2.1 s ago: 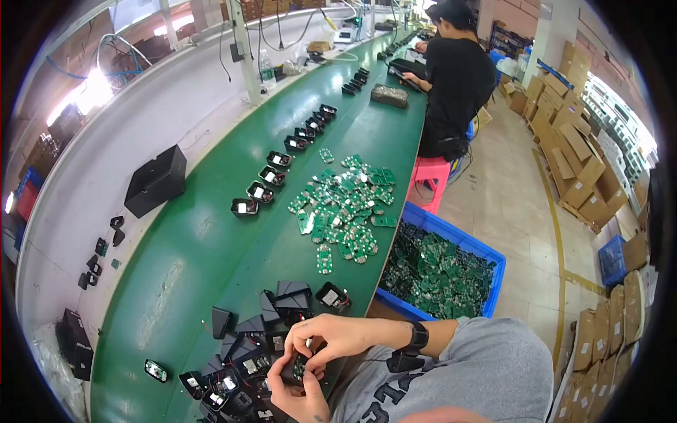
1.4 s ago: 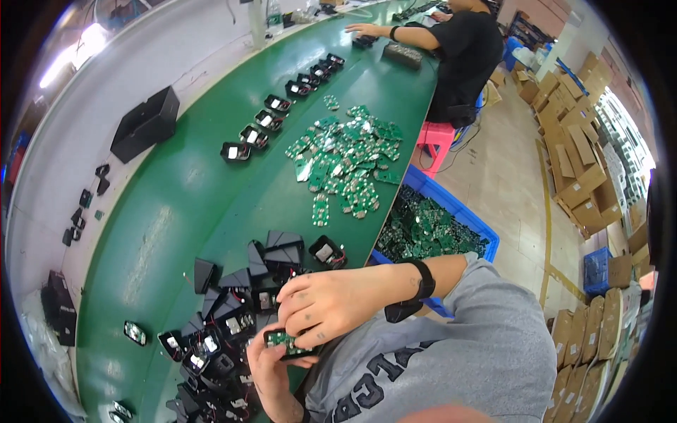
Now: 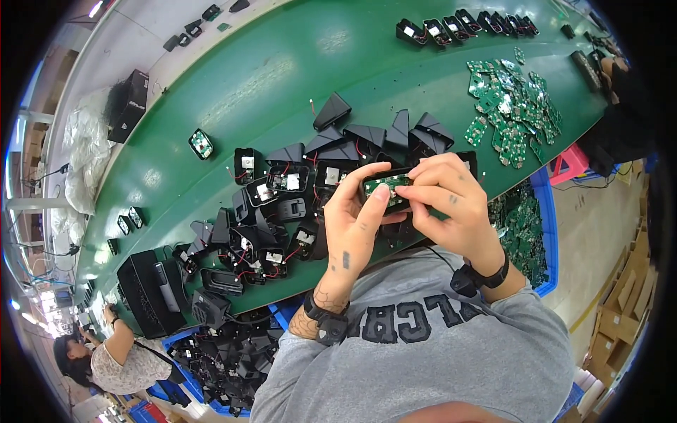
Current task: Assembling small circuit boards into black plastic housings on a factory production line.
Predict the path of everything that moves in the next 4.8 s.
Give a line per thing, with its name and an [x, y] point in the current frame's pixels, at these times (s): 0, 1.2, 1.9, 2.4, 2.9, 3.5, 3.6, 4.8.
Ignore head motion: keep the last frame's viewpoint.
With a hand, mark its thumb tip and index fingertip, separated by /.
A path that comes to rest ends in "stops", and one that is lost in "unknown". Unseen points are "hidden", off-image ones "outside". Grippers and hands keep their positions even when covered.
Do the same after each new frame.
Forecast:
black housing with green circuit board: [387, 190] [302, 70] [277, 83] stops
black plastic housing with red wire: [411, 33] [411, 33] [400, 39] [423, 13] [454, 200] [409, 235] [392, 241] [407, 246]
left hand: [385, 186]/[385, 163] [295, 73]/[296, 67] [391, 39]/[385, 31] [407, 8]/[418, 2] [399, 205]/[401, 122] [379, 234]/[355, 169] [369, 238]/[339, 181] [400, 259]/[370, 192]
right hand: [416, 198]/[408, 189] [476, 142]/[482, 120] [460, 147]/[473, 125] [469, 132]/[481, 118] [478, 136]/[484, 124] [479, 139]/[481, 130] [480, 139]/[482, 131] [411, 258]/[410, 254]

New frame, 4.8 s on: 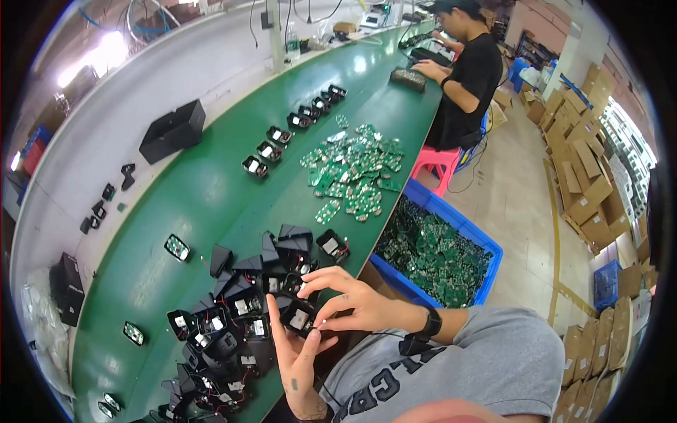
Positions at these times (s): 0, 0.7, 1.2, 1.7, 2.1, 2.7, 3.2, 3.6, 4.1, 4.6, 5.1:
black plastic housing with red wire: [299, 317] [320, 339] [304, 367] [281, 347] [289, 316] [281, 286] [298, 278] [298, 277] [303, 283] [306, 286] [315, 282]
small green circuit board: [328, 211] [328, 211] [328, 211] [328, 211] [328, 211] [337, 232] [327, 270] [315, 285] [318, 289] [319, 290] [328, 285]
left hand: [318, 332]/[270, 299] [304, 331]/[277, 288] [288, 338]/[263, 296] [285, 338]/[260, 300] [305, 334]/[261, 288] [305, 303]/[267, 271] [318, 299]/[288, 267] [318, 295]/[288, 265] [324, 298]/[290, 269] [322, 299]/[291, 268] [335, 299]/[299, 258]
right hand: [324, 327]/[320, 323] [411, 270]/[405, 269] [405, 275]/[405, 273] [423, 271]/[421, 271] [356, 207]/[349, 195] [334, 222]/[327, 214] [319, 254]/[310, 249] [318, 278]/[307, 262] [313, 280]/[301, 265] [316, 285]/[304, 265] [326, 277]/[311, 260]

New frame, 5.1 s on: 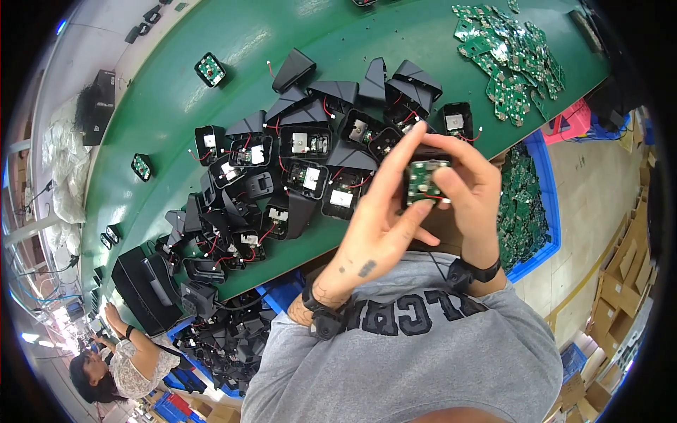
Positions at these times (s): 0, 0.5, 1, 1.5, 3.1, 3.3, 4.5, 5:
black plastic housing with red wire: [426, 180] [420, 183] [418, 188] [416, 190] [388, 190] [389, 191] [396, 192] [393, 196]
small green circuit board: [426, 181] [420, 183] [416, 189] [415, 191] [400, 195] [400, 196] [410, 198] [408, 199]
left hand: [428, 208]/[412, 126] [420, 207]/[390, 133] [415, 206]/[404, 136] [415, 206]/[408, 146] [392, 212]/[379, 171] [396, 210]/[382, 170] [407, 212]/[388, 172] [408, 212]/[389, 175]
right hand: [432, 171]/[425, 136] [425, 175]/[418, 141] [414, 190]/[410, 147] [413, 191]/[414, 146] [415, 212]/[424, 208] [416, 213]/[425, 209] [427, 206]/[434, 192] [415, 205]/[428, 168]

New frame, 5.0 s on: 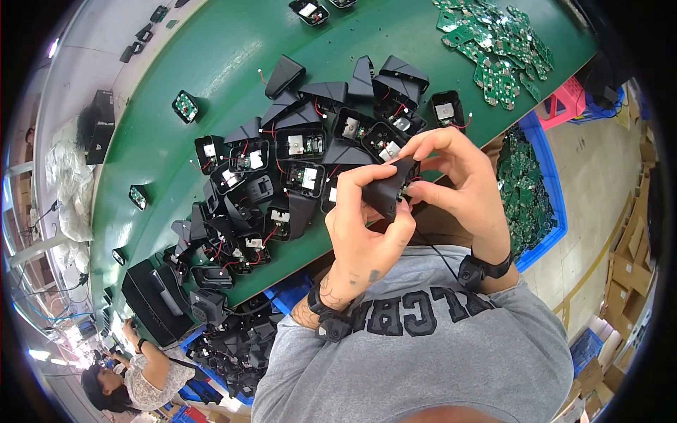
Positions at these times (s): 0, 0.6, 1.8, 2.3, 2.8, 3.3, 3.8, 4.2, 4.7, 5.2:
black plastic housing with red wire: [390, 187] [401, 201] [239, 55] [220, 81] stops
small green circuit board: [405, 189] [401, 201] [246, 53] [220, 81] stops
black plastic housing with red wire: [309, 12] [309, 12] [309, 12] [309, 12] [282, 3] [416, 189] [413, 188] [411, 185] [409, 186] [428, 196]
small green circuit board: hidden hidden hidden [487, 76] [528, 107] [460, 201] [440, 214] [440, 220] [444, 211] [435, 206]
left hand: [406, 202]/[384, 166] [385, 195]/[402, 178] [238, 68]/[225, 49] [274, 16]/[257, 19] outside [411, 196]/[401, 148] [416, 200]/[399, 149] [415, 198]/[396, 146] [411, 197]/[392, 145] [427, 210]/[407, 152]
right hand: [412, 194]/[421, 157] [442, 217]/[430, 205] [494, 96]/[495, 89] [485, 88]/[495, 69] [523, 114]/[533, 88] [474, 181]/[468, 161] [453, 195]/[449, 181] [448, 198]/[444, 184] [456, 191]/[451, 178] [448, 189]/[444, 170]

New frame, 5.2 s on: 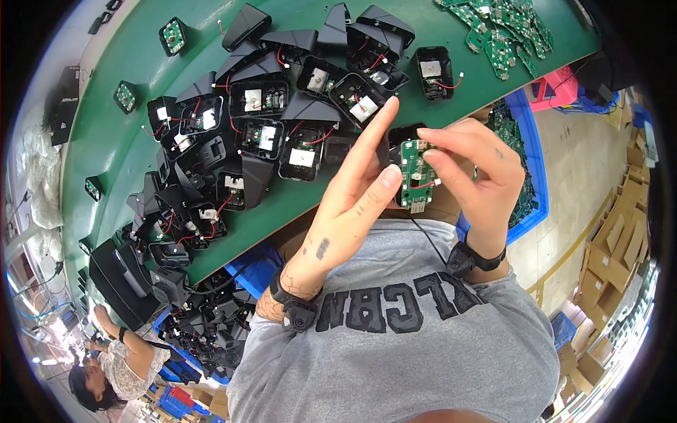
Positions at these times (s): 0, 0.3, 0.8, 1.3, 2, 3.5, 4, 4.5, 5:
black plastic housing with red wire: [408, 161] [408, 167] [420, 164] [420, 168] [417, 148] [390, 138] [386, 140] [387, 141] [394, 142]
small green circuit board: [417, 173] [412, 168] [419, 166] [419, 169] [420, 148] [388, 140] [392, 151] [392, 152] [399, 153]
left hand: [407, 178]/[385, 109] [422, 199]/[381, 105] [410, 193]/[390, 108] [404, 192]/[415, 128] [422, 195]/[388, 118] [390, 154]/[374, 102] [381, 162]/[371, 97] [385, 166]/[372, 100] [392, 167]/[382, 104]
right hand: [432, 154]/[429, 131] [423, 150]/[426, 125] [420, 160]/[415, 114] [411, 174]/[414, 118] [422, 171]/[428, 165] [430, 144]/[425, 142] [416, 158]/[421, 154] [418, 158]/[422, 156] [418, 159]/[428, 156]

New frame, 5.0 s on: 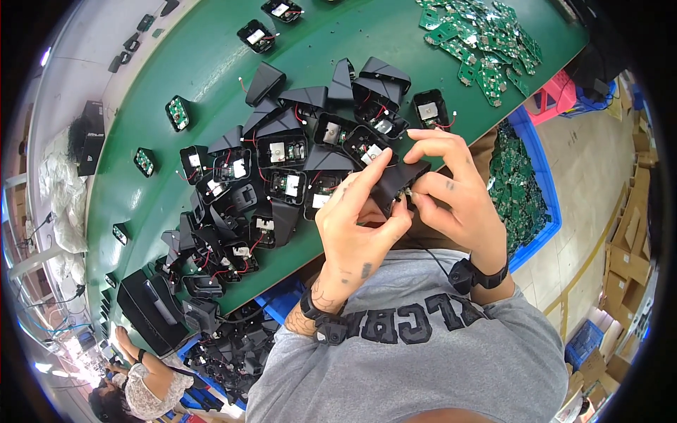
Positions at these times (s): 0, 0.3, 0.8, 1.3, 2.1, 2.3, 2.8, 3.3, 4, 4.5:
black plastic housing with red wire: [399, 183] [397, 182] [406, 183] [415, 201] [404, 181] [397, 177] [389, 177] [382, 167] [399, 145] [403, 180]
small green circuit board: [404, 192] [403, 193] [411, 185] [414, 201] [405, 181] [401, 178] [396, 179] [400, 166] [405, 150] [406, 181]
left hand: [399, 205]/[385, 152] [398, 203]/[384, 152] [403, 199]/[391, 153] [408, 205]/[412, 173] [400, 194]/[382, 145] [394, 192]/[375, 145] [388, 195]/[368, 146] [382, 186]/[367, 141] [397, 160]/[381, 119] [396, 196]/[392, 153]
right hand: [421, 196]/[428, 193] [421, 196]/[425, 192] [423, 186]/[438, 168] [443, 218]/[436, 209] [421, 190]/[427, 182] [417, 186]/[424, 180] [416, 193]/[416, 185] [408, 187]/[413, 177] [420, 159]/[424, 149] [415, 188]/[415, 162]

